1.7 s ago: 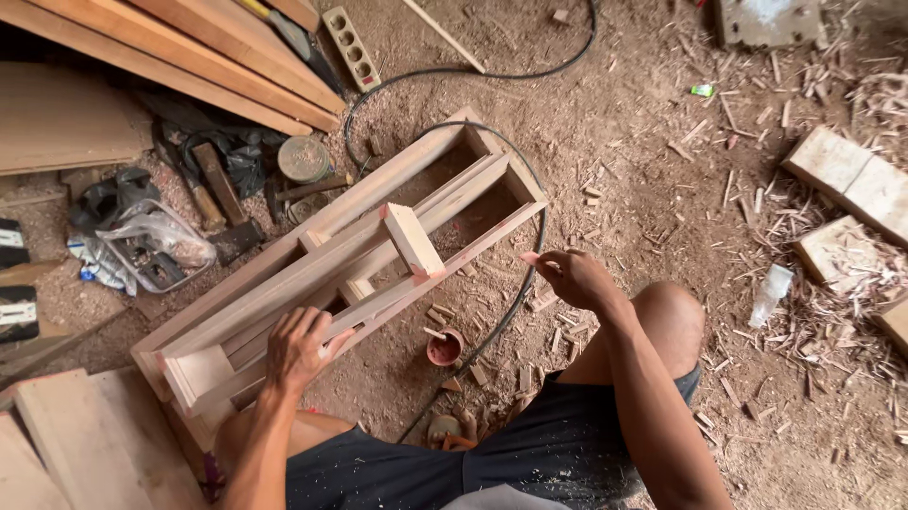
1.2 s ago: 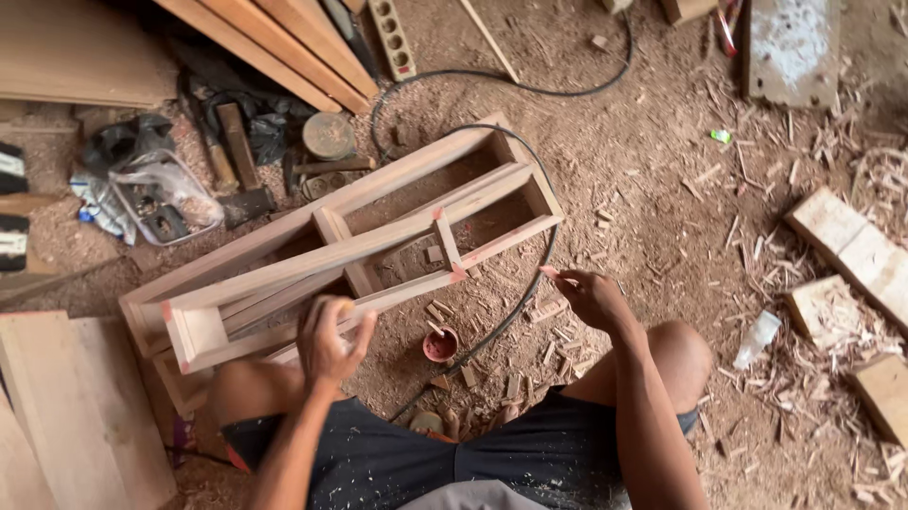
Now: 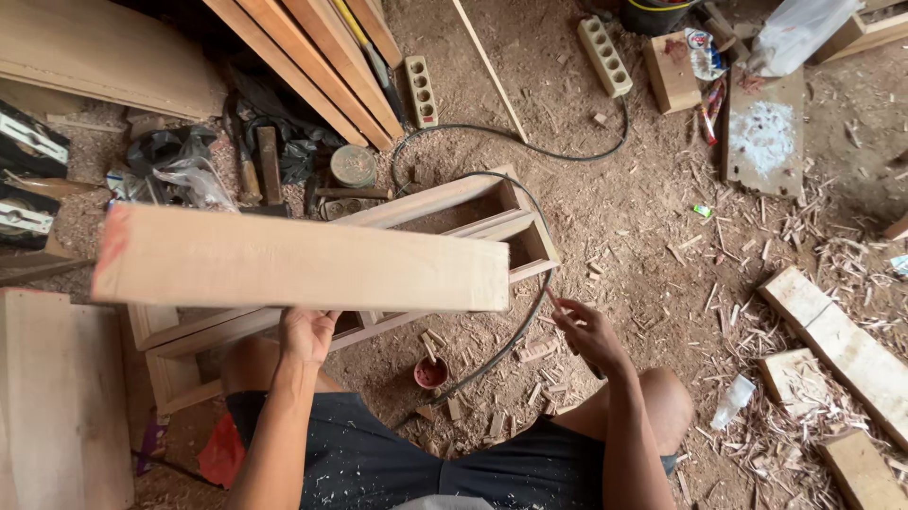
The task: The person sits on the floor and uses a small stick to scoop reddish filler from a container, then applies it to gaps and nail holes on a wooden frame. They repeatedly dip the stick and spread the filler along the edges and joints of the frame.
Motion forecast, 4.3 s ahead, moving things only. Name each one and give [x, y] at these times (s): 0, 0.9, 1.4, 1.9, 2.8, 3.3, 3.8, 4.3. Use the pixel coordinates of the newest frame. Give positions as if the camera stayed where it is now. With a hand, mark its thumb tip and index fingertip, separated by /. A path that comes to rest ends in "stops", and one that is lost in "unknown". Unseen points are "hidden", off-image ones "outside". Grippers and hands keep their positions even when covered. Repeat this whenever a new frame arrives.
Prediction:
narrow wooden box frame with red filler: [304, 261] [328, 297] stops
putty knife with dark handle: [567, 315] [487, 383] [473, 385] [483, 397] [451, 413] [434, 406] [440, 401] [495, 300]
small cup of reddish filler with a stick in it: [430, 373] [430, 373] [457, 368] [447, 384] [442, 391] [437, 378] [429, 368] [421, 346]
left hand: [308, 287]/[316, 276] [407, 390]/[409, 356] [445, 389]/[458, 348] [434, 400]/[453, 365] [441, 400]/[458, 361] [431, 382]/[445, 348] [425, 373]/[439, 343] [430, 331]/[433, 340]
right hand: [559, 316]/[559, 306] [487, 388]/[486, 386] [481, 391]/[484, 393] [486, 403]/[493, 415] [446, 403]/[443, 433] [433, 407]/[421, 415] [444, 408]/[430, 419] [495, 305]/[490, 294]

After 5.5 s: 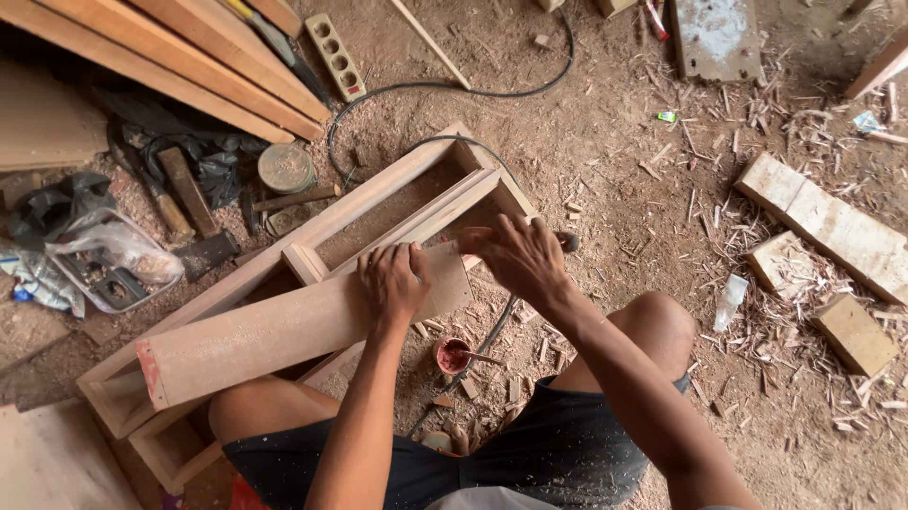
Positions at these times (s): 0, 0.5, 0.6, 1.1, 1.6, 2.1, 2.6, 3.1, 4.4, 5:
narrow wooden box frame with red filler: [304, 326] [403, 262] [411, 256] [374, 276] [284, 320] [286, 317] [289, 316] [289, 319] stops
putty knife with dark handle: [511, 245] [501, 239] [505, 238] [491, 240] [474, 258] [464, 261] [486, 250] [481, 256] [479, 257] [465, 286]
left hand: [411, 245]/[410, 255] [419, 209]/[418, 217] [444, 204]/[441, 212] [394, 224]/[399, 222] [400, 230]/[401, 246] [398, 230]/[398, 242] [397, 229]/[398, 243] [399, 233]/[399, 250] [391, 237]/[395, 255] [387, 239]/[389, 250]
right hand: [484, 252]/[470, 234] [471, 244]/[469, 222] [483, 242]/[476, 222] [488, 241]/[478, 229] [474, 250]/[458, 239] [462, 256]/[454, 244] [459, 249]/[453, 230] [471, 261]/[470, 246] [450, 238]/[438, 239] [464, 287]/[456, 277]

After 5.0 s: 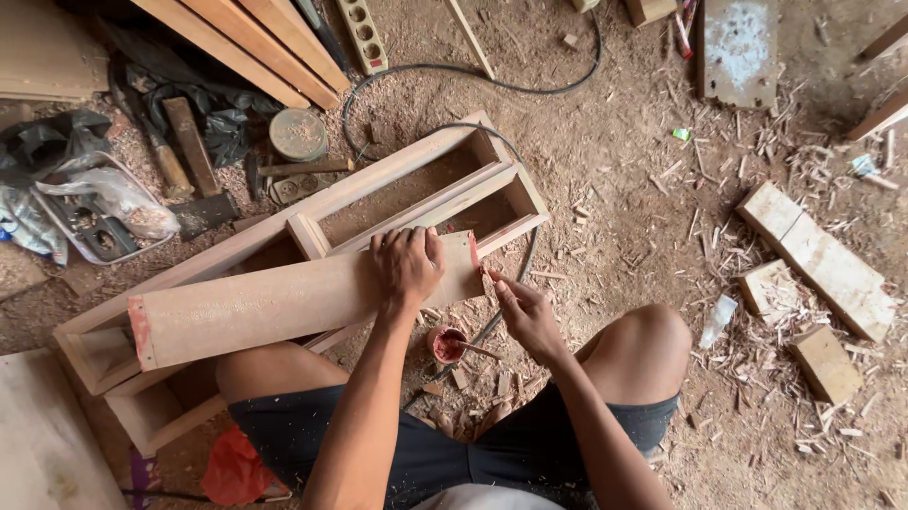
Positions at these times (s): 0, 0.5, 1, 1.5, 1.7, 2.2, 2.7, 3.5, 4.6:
putty knife with dark handle: [499, 286] [501, 296] [510, 301] [515, 295] [521, 293] [502, 310] [517, 316] [503, 319] [523, 327]
right hand: [501, 288]/[488, 276] [505, 295]/[490, 284] [498, 301]/[494, 280] [498, 282]/[496, 272] [503, 276]/[489, 268] [502, 309]/[489, 296] [505, 310]/[501, 294] [496, 316]/[492, 301] [497, 300]/[491, 298]

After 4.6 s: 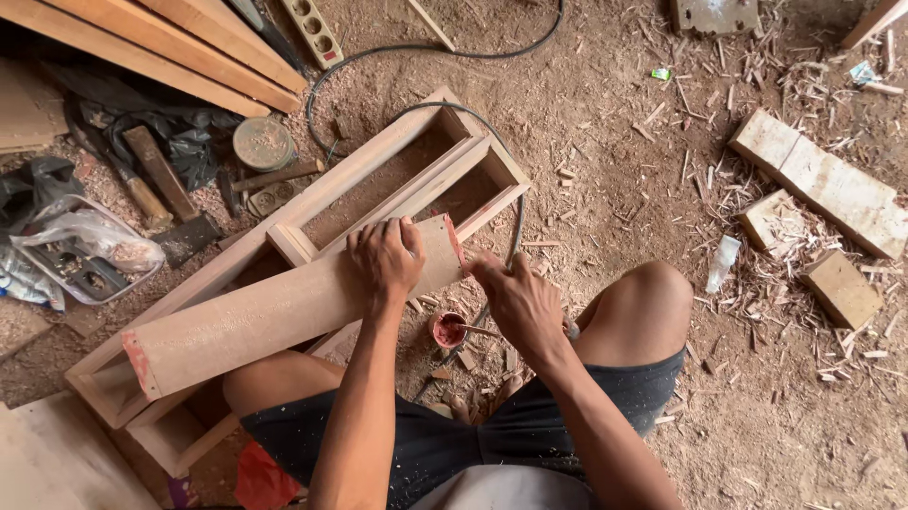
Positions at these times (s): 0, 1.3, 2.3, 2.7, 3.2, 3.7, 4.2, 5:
putty knife with dark handle: [511, 293] [485, 263] [471, 245] [480, 232] [496, 238] [484, 228] [501, 247] [499, 244]
right hand: [480, 270]/[476, 269] [479, 254]/[476, 250] [465, 230]/[455, 218] [468, 220]/[465, 208] [467, 215]/[459, 218] [463, 219]/[468, 214] [475, 246]/[471, 241] [480, 242]/[473, 240]

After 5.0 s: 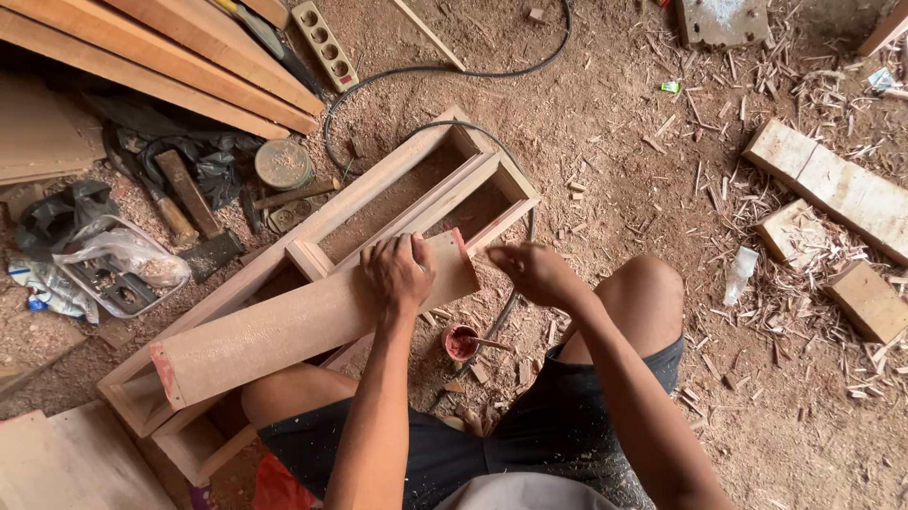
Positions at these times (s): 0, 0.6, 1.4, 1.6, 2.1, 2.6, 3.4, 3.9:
narrow wooden box frame with red filler: [314, 317] [323, 316] [340, 316] [341, 318] [352, 333] [339, 330] [244, 310] [277, 328]
putty knife with dark handle: [511, 261] [499, 252] [532, 289] [535, 286] [561, 271] [572, 272] [587, 250] [584, 251]
left hand: [414, 238]/[416, 254] [419, 238]/[419, 257] [429, 240]/[429, 256] [430, 241]/[430, 258] [463, 277]/[443, 247] [335, 346]/[357, 289] [272, 340]/[258, 324] [289, 369]/[278, 341]
right hand: [492, 259]/[486, 257] [490, 248]/[476, 250] [514, 287]/[504, 295] [527, 287]/[513, 293] [565, 238]/[540, 250] [581, 240]/[563, 249] [604, 217]/[582, 234] [599, 218]/[578, 229]

